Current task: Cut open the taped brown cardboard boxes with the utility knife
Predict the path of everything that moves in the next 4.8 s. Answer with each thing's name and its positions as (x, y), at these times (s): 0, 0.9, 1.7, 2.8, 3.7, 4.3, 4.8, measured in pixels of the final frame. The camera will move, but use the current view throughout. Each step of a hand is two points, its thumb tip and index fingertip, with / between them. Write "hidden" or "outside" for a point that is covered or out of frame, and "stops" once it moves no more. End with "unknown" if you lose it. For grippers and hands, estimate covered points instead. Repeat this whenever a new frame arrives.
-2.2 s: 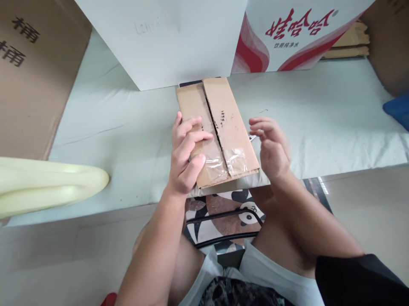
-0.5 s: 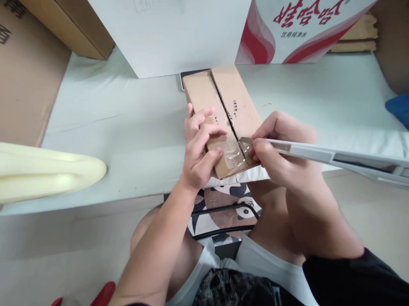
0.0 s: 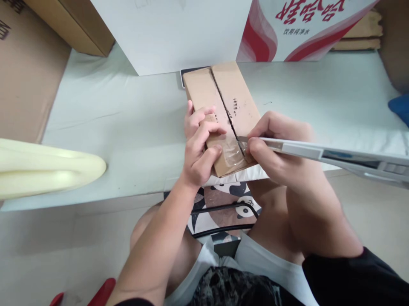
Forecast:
brown cardboard box with black print: (222, 119) (223, 119) (238, 113) (226, 105) (238, 103) stops
white utility knife: (326, 156) (331, 138) (381, 115) (257, 133) stops
left hand: (222, 149)/(225, 136) (224, 148)/(225, 136) (258, 176)/(247, 121) (199, 141)/(197, 109) (220, 146)/(223, 109) (222, 143)/(226, 111) (225, 145)/(234, 109)
right hand: (250, 143)/(253, 147) (259, 152)/(265, 163) (286, 131)/(299, 141) (263, 121)/(254, 103) (239, 148)/(230, 126) (232, 143)/(227, 143) (226, 155)/(226, 146)

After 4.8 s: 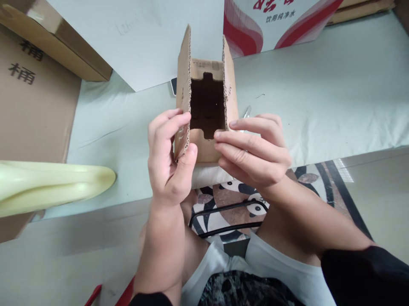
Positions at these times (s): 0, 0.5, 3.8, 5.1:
brown cardboard box with black print: (206, 106) (198, 106) (191, 150) (189, 124)
left hand: (195, 149)/(194, 117) (176, 144)/(160, 113) unknown
right hand: (209, 157)/(211, 147) (238, 151)/(226, 117) (253, 107)/(243, 108) (207, 172)/(203, 151)

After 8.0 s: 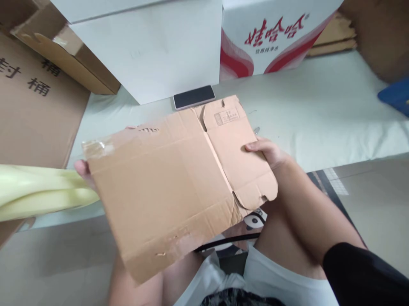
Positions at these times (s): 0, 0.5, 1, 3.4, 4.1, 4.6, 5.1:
brown cardboard box with black print: (182, 183) (368, 60) outside (334, 34) stops
left hand: (68, 161)/(117, 140) (90, 155)/(139, 136) (128, 140)/(164, 135) (97, 158)/(100, 163) outside unknown
right hand: (244, 149)/(232, 147) (363, 131)/(347, 150) (385, 74)/(386, 76) (285, 219)/(269, 202) outside unknown

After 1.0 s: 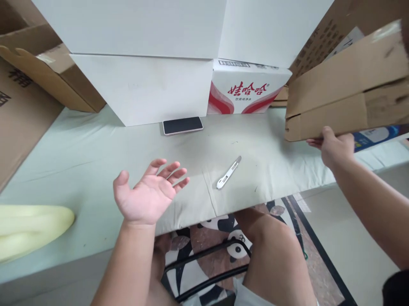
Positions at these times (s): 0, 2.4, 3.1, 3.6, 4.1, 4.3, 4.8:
brown cardboard box with black print: (350, 89) (288, 98) stops
left hand: (122, 171)/(160, 165) (76, 192)/(78, 196) unknown
right hand: (321, 130)/(323, 132) (274, 252)/(258, 234) outside unknown

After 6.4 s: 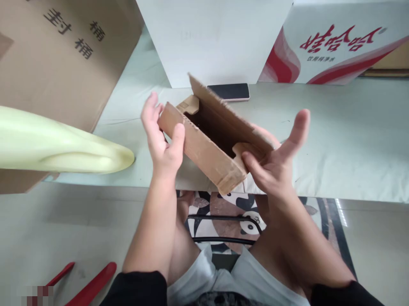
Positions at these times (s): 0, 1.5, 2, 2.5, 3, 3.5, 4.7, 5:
white utility knife: (273, 151) (273, 151) (273, 151) (273, 151) (273, 151) (283, 141) (336, 164) (333, 166)
brown cardboard box with clear tape patch: (214, 140) (194, 139) (225, 114) (230, 135) (230, 136) (230, 135) (250, 147) (249, 147)
left hand: (179, 123)/(158, 96) (156, 128)/(163, 111) unknown
right hand: (244, 155)/(295, 108) (260, 137)/(242, 143) (270, 168)/(249, 124) (250, 156)/(239, 145) (266, 143)/(267, 142) (284, 137)/(280, 122) (278, 141)/(268, 139) (277, 143)/(267, 142)

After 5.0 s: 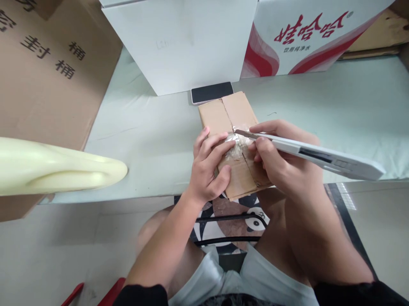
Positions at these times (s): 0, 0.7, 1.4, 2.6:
white utility knife: (310, 153) (305, 156) (313, 156) (356, 153)
left hand: (229, 166)/(236, 143) (229, 165)/(235, 143) (229, 166)/(236, 144) (220, 166)/(236, 145)
right hand: (257, 137)/(248, 138) (256, 145)/(246, 143) (258, 148)/(248, 150) (319, 148)/(292, 138)

